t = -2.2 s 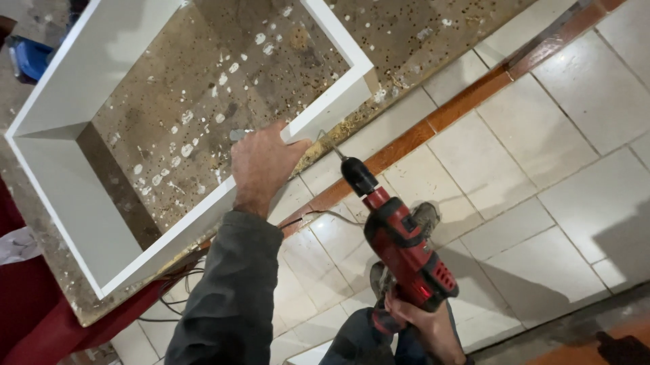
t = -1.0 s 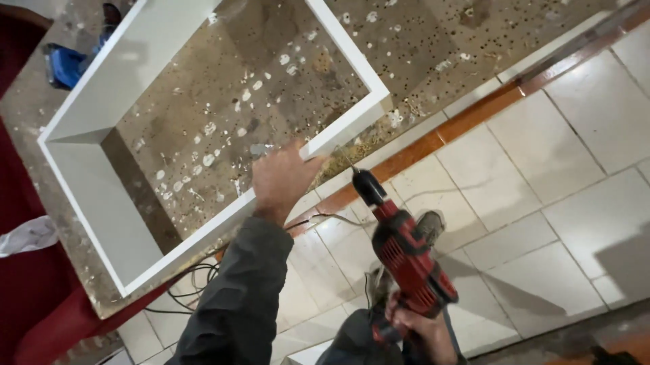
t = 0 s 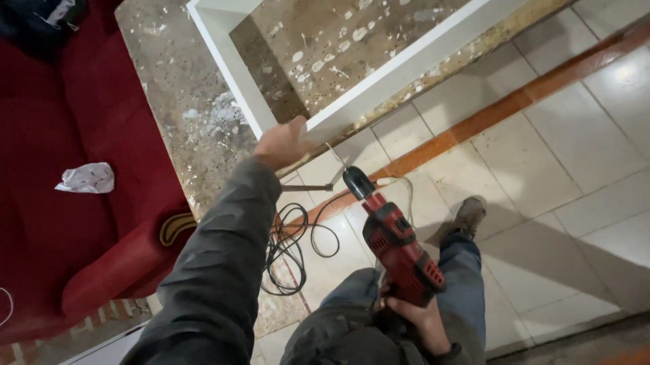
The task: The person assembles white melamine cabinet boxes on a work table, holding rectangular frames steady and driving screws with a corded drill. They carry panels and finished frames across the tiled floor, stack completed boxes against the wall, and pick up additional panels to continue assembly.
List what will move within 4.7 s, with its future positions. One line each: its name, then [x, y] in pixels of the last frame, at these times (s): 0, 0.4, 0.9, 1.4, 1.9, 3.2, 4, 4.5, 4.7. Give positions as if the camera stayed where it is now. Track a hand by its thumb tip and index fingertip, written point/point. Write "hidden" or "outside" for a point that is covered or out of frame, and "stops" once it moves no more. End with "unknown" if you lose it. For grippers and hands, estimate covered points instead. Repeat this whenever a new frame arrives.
red corded drill: [398, 246] [378, 236] [369, 235] [363, 237] [359, 232] [376, 223] [366, 217] [371, 212] [396, 261]
white melamine box frame: [340, 35] [322, 48] [320, 50] [316, 47] [325, 46] [320, 46] [318, 43] [330, 32] [314, 41]
left hand: [313, 139]/[303, 128] [290, 109]/[293, 126] [286, 117]/[291, 130] [285, 119]/[288, 134] [283, 125]/[288, 134] [303, 106]/[296, 123] [310, 100]/[303, 118] [315, 93]/[307, 111] [323, 102]/[309, 120]
right hand: [392, 297]/[391, 276] [369, 288]/[370, 272] [361, 285]/[364, 270] [356, 287]/[360, 273] [350, 275]/[354, 267] [365, 269]/[363, 258] [358, 260]/[360, 253] [360, 261]/[362, 254] [389, 305]/[388, 281]

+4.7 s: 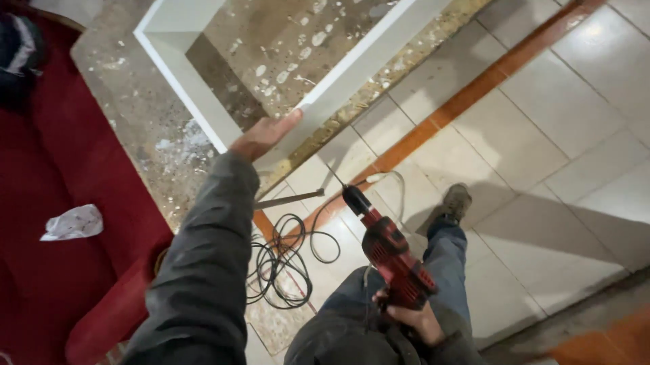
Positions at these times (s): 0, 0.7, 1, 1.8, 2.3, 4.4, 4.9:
red corded drill: [392, 259] [549, 212] [627, 144] outside outside hidden hidden
white melamine box frame: [274, 51] outside outside outside outside [278, 30] [349, 67]
left hand: [293, 111]/[283, 130] [296, 116]/[281, 135] [300, 118]/[281, 139] outside/[456, 7] outside [246, 121]/[243, 126] [433, 224]/[432, 236]
right hand: [391, 304]/[387, 280] [530, 269]/[524, 240] [615, 217]/[593, 186] outside outside unknown

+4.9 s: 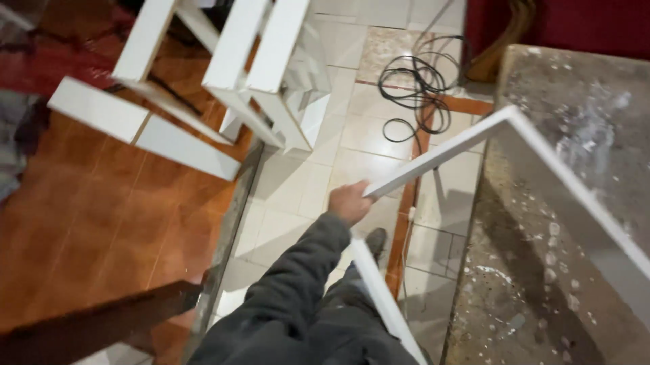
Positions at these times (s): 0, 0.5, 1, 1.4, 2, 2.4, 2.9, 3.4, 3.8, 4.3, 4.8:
white melamine box frame: [508, 248] [428, 235] [327, 250] [300, 250] [285, 244] [276, 229] [233, 216] [178, 195] [135, 190] [148, 184] [148, 184]
left hand: [376, 196]/[369, 190] [265, 267]/[250, 263] [271, 242]/[279, 224] [203, 245]/[219, 242] [159, 232]/[180, 224] [148, 213]/[169, 207] [96, 190]/[118, 185] [49, 171]/[68, 168] [54, 179]/[69, 175] [137, 231]/[153, 244] [203, 260]/[205, 268]

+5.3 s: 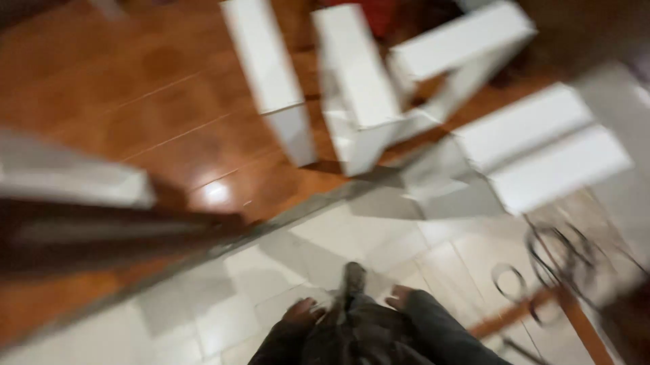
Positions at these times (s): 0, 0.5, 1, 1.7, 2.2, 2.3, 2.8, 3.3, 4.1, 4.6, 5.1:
left hand: [324, 309]/[318, 301] outside outside outside outside outside outside [26, 357]/[38, 357] [24, 352]/[37, 353] [23, 346]/[35, 347] [27, 336]/[40, 336]
right hand: [385, 301]/[391, 290] [314, 303]/[322, 292] [238, 342]/[244, 326] [106, 321]/[119, 319] outside outside outside outside outside outside/[1, 278] outside

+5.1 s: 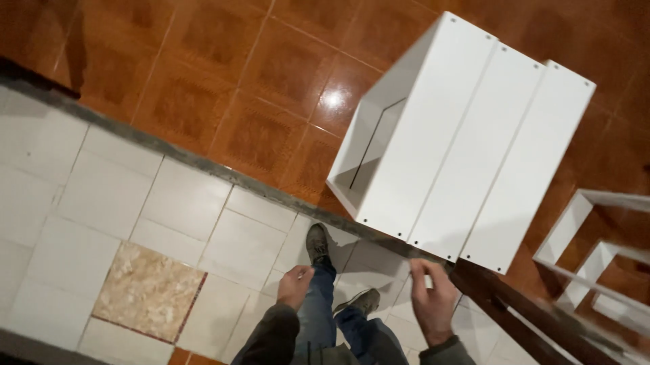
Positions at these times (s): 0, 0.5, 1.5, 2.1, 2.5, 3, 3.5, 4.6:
white melamine box frame: [411, 127] [411, 127] [364, 103] [304, 131] [311, 133] stops
left hand: [312, 270]/[309, 269] [332, 228]/[335, 222] [317, 126]/[317, 142] [267, 140]/[255, 157] [256, 238]/[232, 228] [371, 345]/[360, 338] [424, 342]/[413, 334] [429, 277]/[432, 282]
right hand: [413, 264]/[414, 260] [414, 207]/[424, 186] [427, 206]/[436, 187] [425, 207]/[434, 189] [431, 220]/[438, 204] outside outside/[457, 364] [528, 194]/[502, 192]

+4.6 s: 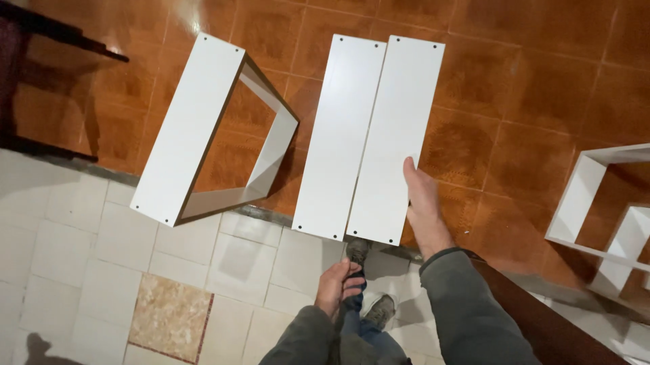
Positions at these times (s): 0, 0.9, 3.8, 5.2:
white melamine box frame: [396, 140] [444, 305] [362, 353] [388, 343]
left hand: [344, 260]/[356, 266] [466, 273]/[463, 281] unknown
right hand: [408, 161]/[394, 165] [479, 358]/[447, 345] outside outside

